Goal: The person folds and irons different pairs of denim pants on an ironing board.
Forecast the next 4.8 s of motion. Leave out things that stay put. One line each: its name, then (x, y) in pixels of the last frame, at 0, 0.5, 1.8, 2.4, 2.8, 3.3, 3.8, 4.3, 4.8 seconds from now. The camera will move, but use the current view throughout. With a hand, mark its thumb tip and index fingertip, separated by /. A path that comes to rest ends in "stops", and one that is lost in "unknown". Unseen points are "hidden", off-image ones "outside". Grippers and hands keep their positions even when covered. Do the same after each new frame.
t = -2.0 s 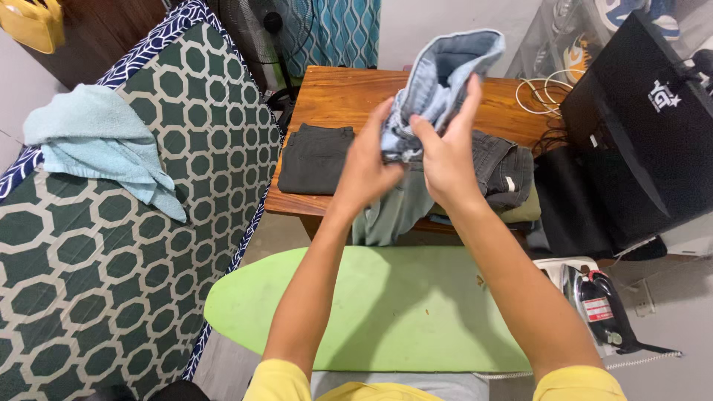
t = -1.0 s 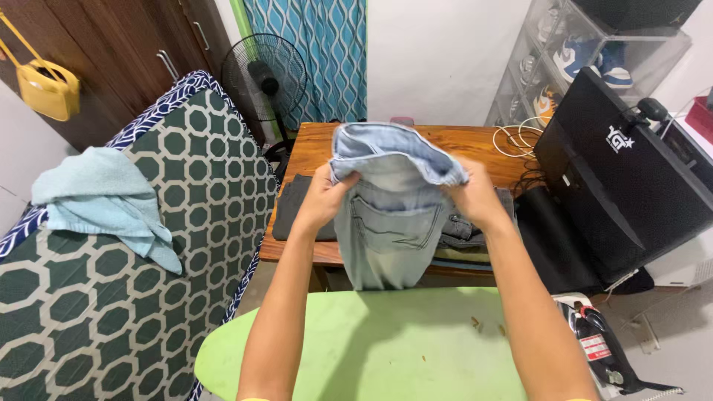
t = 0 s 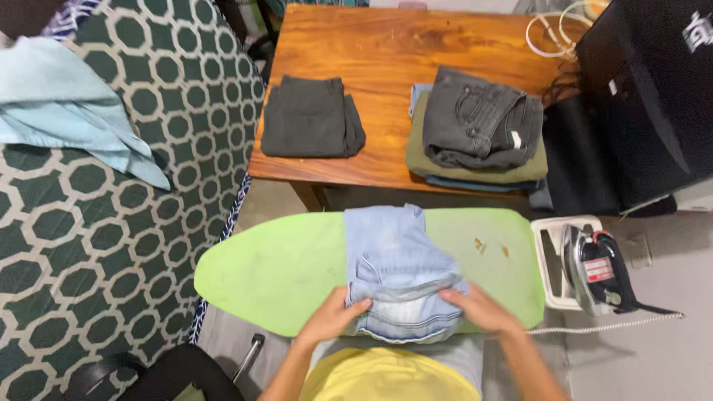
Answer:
light blue jeans: (399, 273) (403, 294) (385, 221) (422, 173) (445, 225) (397, 252) (389, 254) (385, 259) (384, 265)
left hand: (371, 303)/(376, 295) (370, 369)/(374, 332) (359, 268)/(348, 260) (354, 182)/(332, 146) (323, 245)/(313, 209) (360, 173)/(356, 169) (356, 280)/(336, 268) (366, 191)/(351, 185) (356, 183)/(363, 186)
right hand: (445, 294)/(439, 273) (455, 356)/(445, 319) (423, 265)/(430, 249) (470, 210)/(523, 136) (539, 235)/(602, 207) (456, 166)/(471, 153) (422, 269)/(436, 251) (408, 204)/(435, 194) (421, 212)/(443, 214)

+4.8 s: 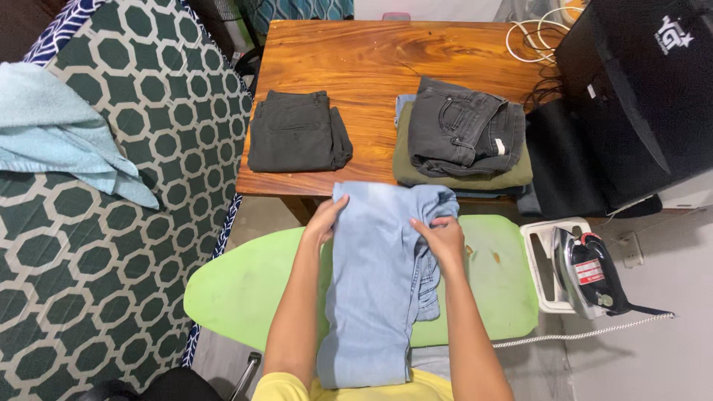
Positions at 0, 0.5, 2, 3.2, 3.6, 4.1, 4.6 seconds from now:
light blue jeans: (379, 278) (388, 267) (435, 204) (403, 244) (392, 262) (394, 275) (387, 267)
left hand: (347, 195)/(354, 198) (344, 174)/(355, 170) (367, 138)/(326, 71) (349, 123)/(341, 102) (344, 243)/(337, 225) (379, 249)/(378, 229) (341, 246)/(320, 231)
right hand: (413, 224)/(436, 224) (453, 195)/(473, 177) (528, 138)/(588, 71) (463, 140)/(475, 124) (458, 256)/(457, 243) (393, 250)/(388, 233) (425, 242)/(442, 216)

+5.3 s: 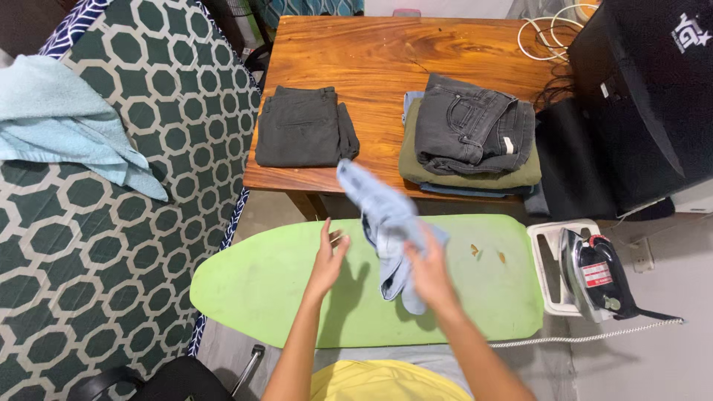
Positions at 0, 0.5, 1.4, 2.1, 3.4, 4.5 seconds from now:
light blue jeans: (392, 234) (405, 264) (402, 267) (378, 286) (322, 167) (305, 125)
left hand: (345, 238)/(330, 220) (377, 293)/(356, 257) (359, 245)/(333, 228) (394, 343)/(399, 340) (288, 164)/(269, 146) (400, 143)/(399, 130)
right hand: (406, 246)/(412, 222) (461, 301)/(456, 295) (428, 248)/(460, 224) (360, 244)/(342, 226) (343, 164)/(360, 134) (413, 153)/(409, 143)

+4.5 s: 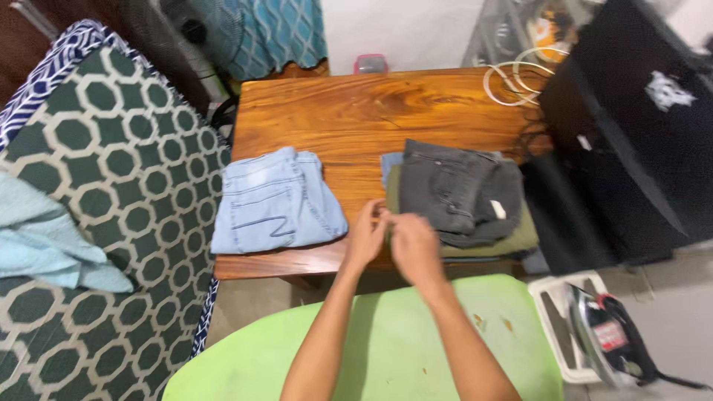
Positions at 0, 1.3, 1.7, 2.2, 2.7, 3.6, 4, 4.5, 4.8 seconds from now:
dark grey denim shorts: (459, 195) (428, 349) (433, 362) (392, 369) (382, 375) (387, 365) (393, 336) (383, 382) (385, 374)
left hand: (382, 217)/(378, 202) (398, 372)/(380, 341) (400, 372)/(380, 340) (329, 376)/(321, 360) outside (327, 352)/(309, 330) (325, 312)/(310, 299) outside (301, 351)/(265, 338)
right hand: (399, 232)/(392, 222) (419, 378)/(435, 352) (403, 391)/(393, 368) (385, 364)/(381, 356) (331, 387)/(315, 338) (435, 318)/(435, 280) (449, 287)/(446, 275) outside/(474, 388) (452, 315)/(470, 291)

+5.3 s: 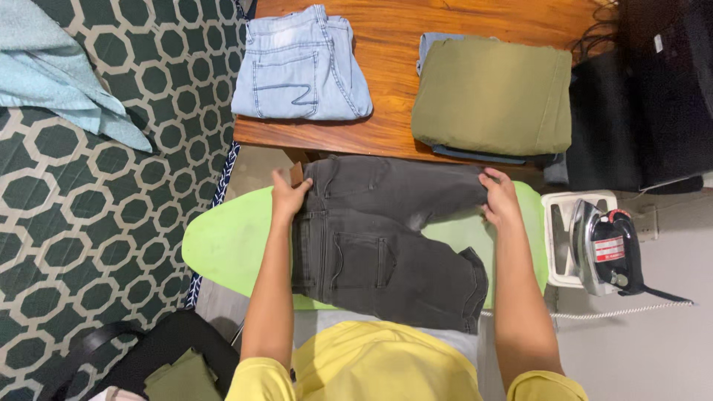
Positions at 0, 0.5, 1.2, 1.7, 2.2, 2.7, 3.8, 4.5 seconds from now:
dark grey denim shorts: (390, 239) (388, 246) (381, 231) (390, 229) (403, 230) (415, 220) (422, 222) (414, 218)
left hand: (312, 178)/(278, 164) (330, 224)/(300, 194) (326, 245)/(300, 208) (328, 258)/(298, 211) (326, 257)/(312, 218) (369, 226)/(364, 204) (440, 176)/(437, 171) (445, 182)/(439, 172)
right hand: (479, 177)/(488, 170) (418, 214)/(438, 203) (418, 188)/(428, 181) (477, 229)/(485, 224) (502, 229)/(508, 228) (497, 228)/(511, 226) (509, 220)/(511, 221) (489, 221)/(503, 205)

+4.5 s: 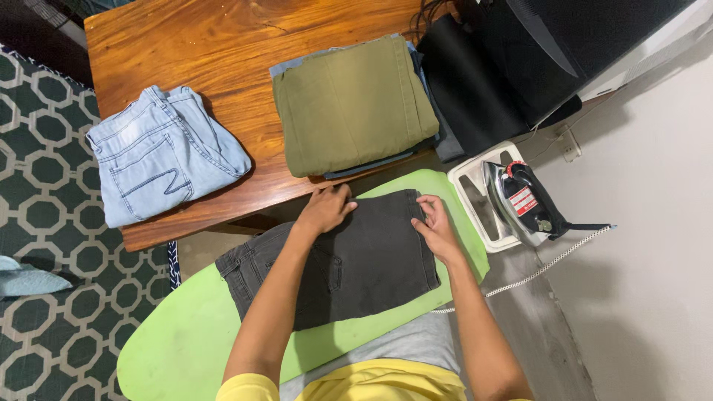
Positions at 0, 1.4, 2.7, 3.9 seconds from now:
black and red clothes iron: (521, 202) (521, 202) (521, 202) (425, 221)
left hand: (354, 205)/(347, 196) (371, 259)/(359, 234) (380, 302)/(367, 271) (363, 294)/(355, 262)
right hand: (412, 224)/(419, 203) (369, 233)/(371, 205) (398, 268)/(411, 236) (411, 228)/(425, 203)

